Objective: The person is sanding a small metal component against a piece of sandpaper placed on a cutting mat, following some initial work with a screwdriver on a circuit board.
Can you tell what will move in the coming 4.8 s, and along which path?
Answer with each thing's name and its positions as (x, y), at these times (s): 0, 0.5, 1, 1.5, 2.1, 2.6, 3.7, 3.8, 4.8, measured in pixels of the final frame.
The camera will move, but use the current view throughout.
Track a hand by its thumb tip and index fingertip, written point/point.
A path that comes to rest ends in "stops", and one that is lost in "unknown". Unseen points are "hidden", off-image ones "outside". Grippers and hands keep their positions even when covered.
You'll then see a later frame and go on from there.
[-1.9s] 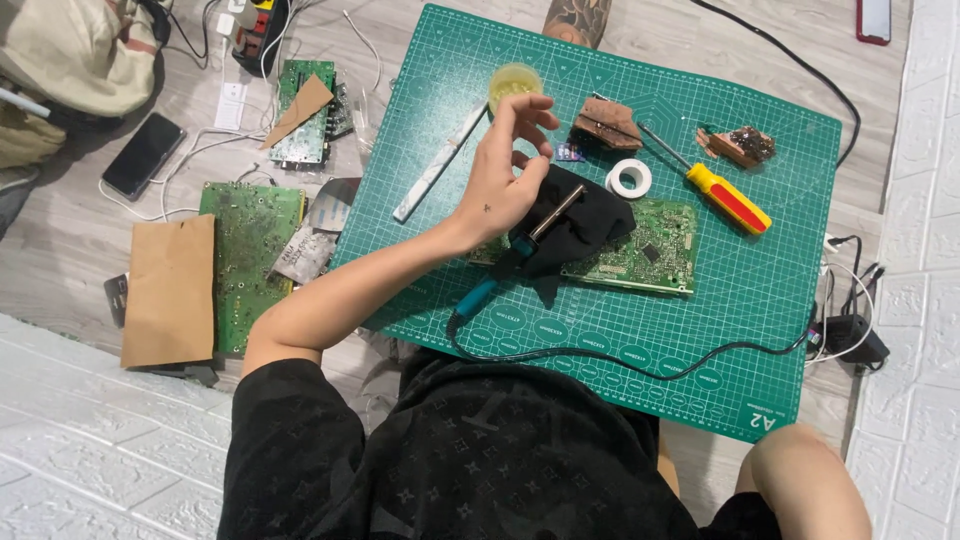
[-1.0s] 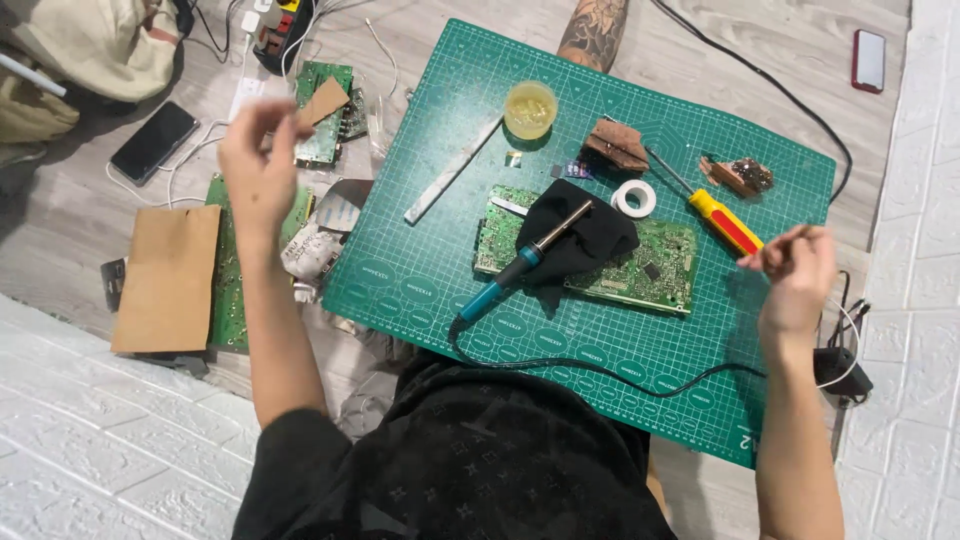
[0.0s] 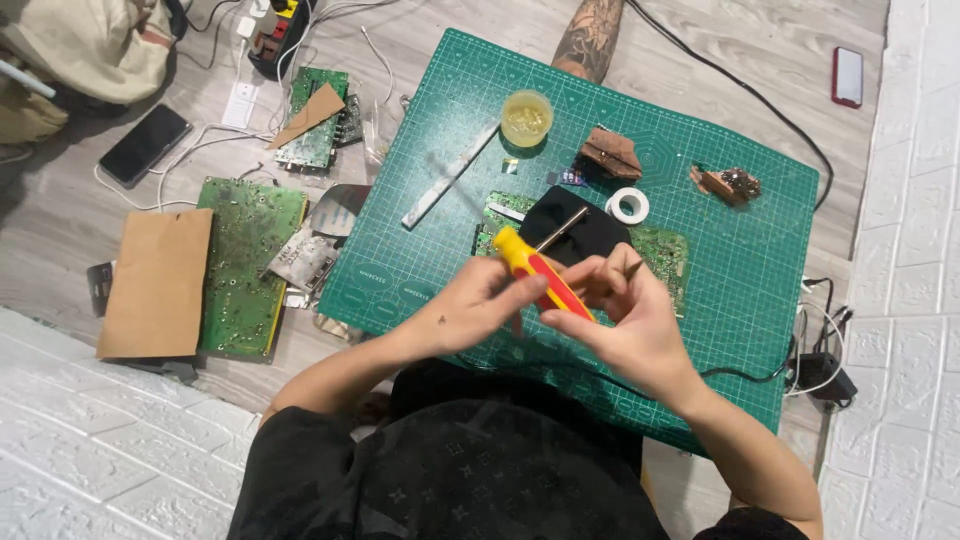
yellow and red screwdriver: (511, 247) (109, 75) (28, 132) hidden hidden hidden hidden hidden hidden
maroon sandpaper sheet: (341, 208) (341, 208) (341, 208) (341, 208) (328, 188) (567, 49) (712, 252) (703, 272) (666, 271)
small metal soldering tip: (797, 284) (814, 295) (839, 276) (798, 263) (785, 263) (750, 232) (811, 230) (800, 231) (727, 236)
left hand: (543, 272)/(552, 294) (166, 116)/(140, 106) (91, 157)/(82, 154) (120, 141)/(123, 144) (278, 186)/(279, 163) (441, 98)/(463, 9) (631, 252)/(687, 243) (640, 274)/(676, 269) (598, 301)/(635, 271)
right hand: (546, 319)/(617, 292) (763, 289)/(796, 303) (784, 264)/(812, 288) (747, 260)/(779, 274) (738, 260)/(769, 275) (700, 237)/(725, 241) (739, 227)/(795, 242) (731, 228)/(788, 246) (723, 236)/(736, 230)

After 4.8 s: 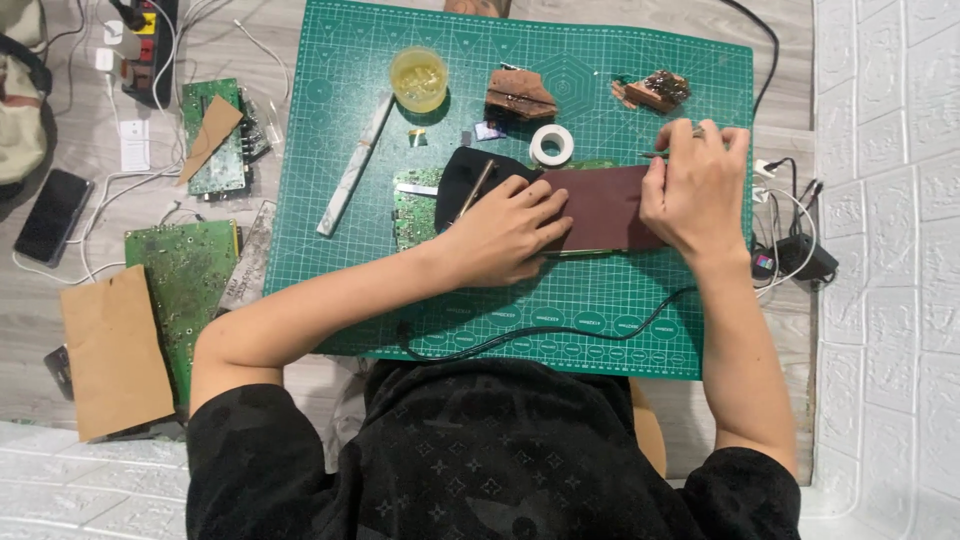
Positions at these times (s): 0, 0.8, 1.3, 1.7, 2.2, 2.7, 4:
small metal soldering tip: (657, 154) (593, 189) (588, 192) (604, 194) (595, 195) (581, 204) (584, 209)
left hand: (540, 259)/(569, 218) (555, 243)/(558, 219) (556, 244)/(558, 220) (555, 243)/(559, 220) (554, 245)/(559, 222) (554, 245)/(558, 222) (549, 253)/(542, 215)
right hand: (653, 156)/(666, 146) (612, 199)/(607, 191) (610, 198)/(601, 195) (629, 191)/(617, 192) (622, 185)/(613, 194) (611, 190)/(598, 198) (611, 192)/(594, 204)

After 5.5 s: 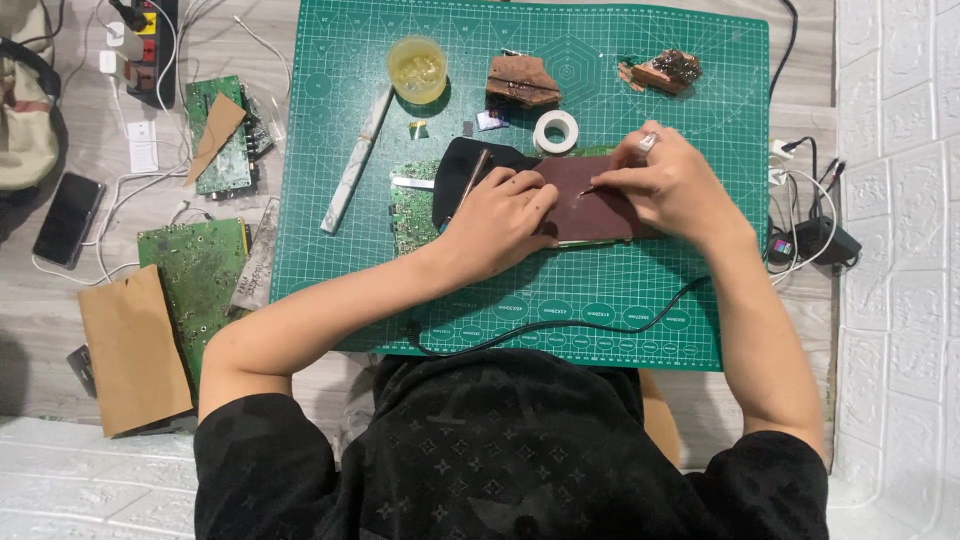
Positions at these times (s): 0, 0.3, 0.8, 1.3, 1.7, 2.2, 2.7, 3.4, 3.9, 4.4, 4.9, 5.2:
small metal soldering tip: (591, 189) (590, 192) (582, 196) (582, 199) (573, 207) (572, 210) (573, 209) (593, 183) (568, 217) (577, 211) stops
left hand: (552, 244)/(547, 204) (552, 245)/(547, 205) (549, 244)/(548, 202) (550, 244)/(549, 200) (552, 244)/(550, 201) (551, 245)/(550, 201) (551, 244)/(551, 200) (540, 197)/(552, 173) (565, 224)/(567, 211) (555, 209)/(561, 205) stops
right hand: (608, 178)/(596, 188) (614, 180)/(600, 190) (603, 186)/(592, 194) (606, 187)/(592, 197) (607, 187)/(593, 198) (604, 189)/(590, 199) (605, 192)/(592, 199) (616, 189)/(608, 164) (587, 221)/(583, 174) (598, 215)/(596, 164) (601, 214)/(598, 162) (597, 219)/(589, 189)

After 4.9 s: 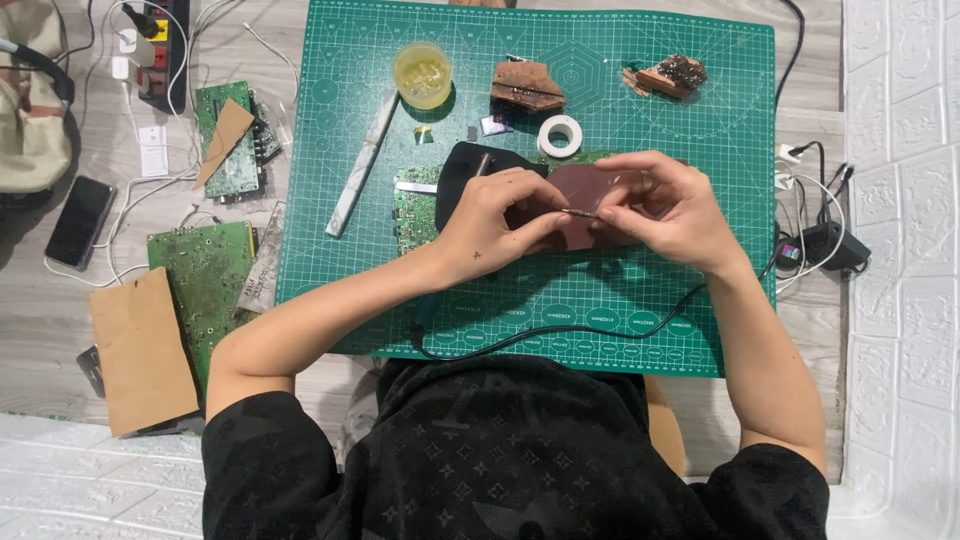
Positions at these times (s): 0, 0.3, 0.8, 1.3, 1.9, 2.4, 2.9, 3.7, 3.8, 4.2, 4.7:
small metal soldering tip: (579, 213) (582, 213) (603, 198) (599, 198) (598, 199) (588, 210) (582, 218) (590, 207) (590, 206) (597, 197) (591, 204)
left hand: (561, 216)/(568, 207) (561, 214)/(567, 208) (554, 228)/(563, 212) stops
right hand: (605, 217)/(601, 165) (601, 222)/(592, 192) (624, 187)/(621, 189) (629, 188)/(613, 197) (630, 184)/(610, 197) (622, 190)/(604, 199) (617, 194)/(597, 206) (623, 189)/(601, 204) stops

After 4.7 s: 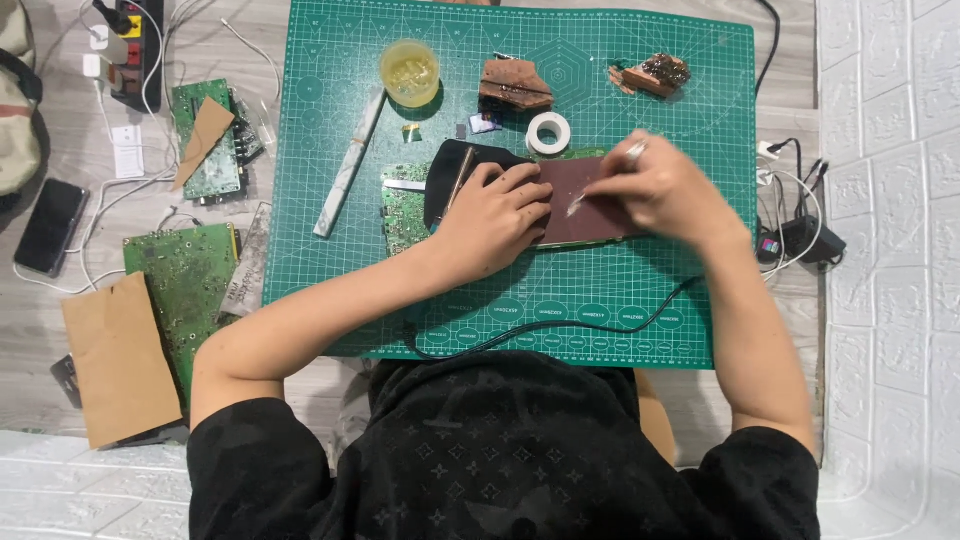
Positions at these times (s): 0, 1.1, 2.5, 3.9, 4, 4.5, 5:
small metal soldering tip: (579, 199) (569, 212) (573, 210) (614, 172) (608, 179) (583, 215) (577, 215)
left hand: (539, 229)/(545, 208) (541, 227)/(546, 208) (543, 226)/(545, 207) (543, 220)/(554, 183) (549, 216)/(556, 171) (560, 218)/(557, 210) (557, 212)/(559, 207)
right hand: (611, 177)/(591, 194) (601, 189)/(587, 202) (602, 191)/(583, 203) (641, 166)/(631, 148) (631, 173)/(629, 130) (584, 226)/(582, 189) (597, 214)/(597, 223)

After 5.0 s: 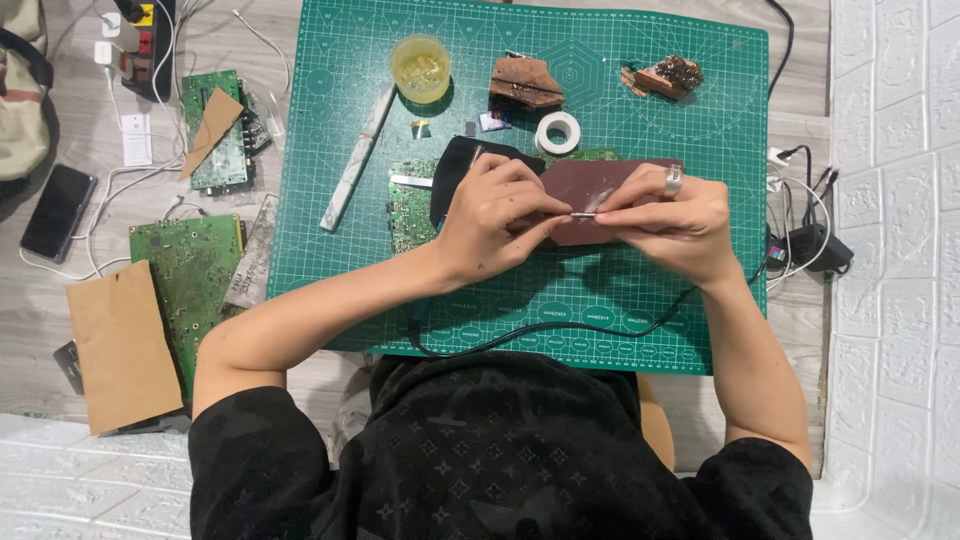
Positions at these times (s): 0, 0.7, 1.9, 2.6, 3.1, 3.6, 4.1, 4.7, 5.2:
small metal soldering tip: (585, 216) (580, 216) (592, 197) (592, 197) (583, 208) (589, 199) (587, 196) (574, 210) (576, 211)
left hand: (564, 213)/(566, 208) (564, 216)/(568, 207) (546, 223)/(560, 204) (544, 224)/(559, 204) unknown
right hand: (605, 216)/(605, 225) (602, 215)/(607, 216) (618, 200)/(609, 196) (629, 191)/(610, 198) (620, 190)/(603, 202) (622, 182)/(605, 197) (615, 181)/(600, 195) (608, 191)/(593, 203) (612, 191)/(595, 203)

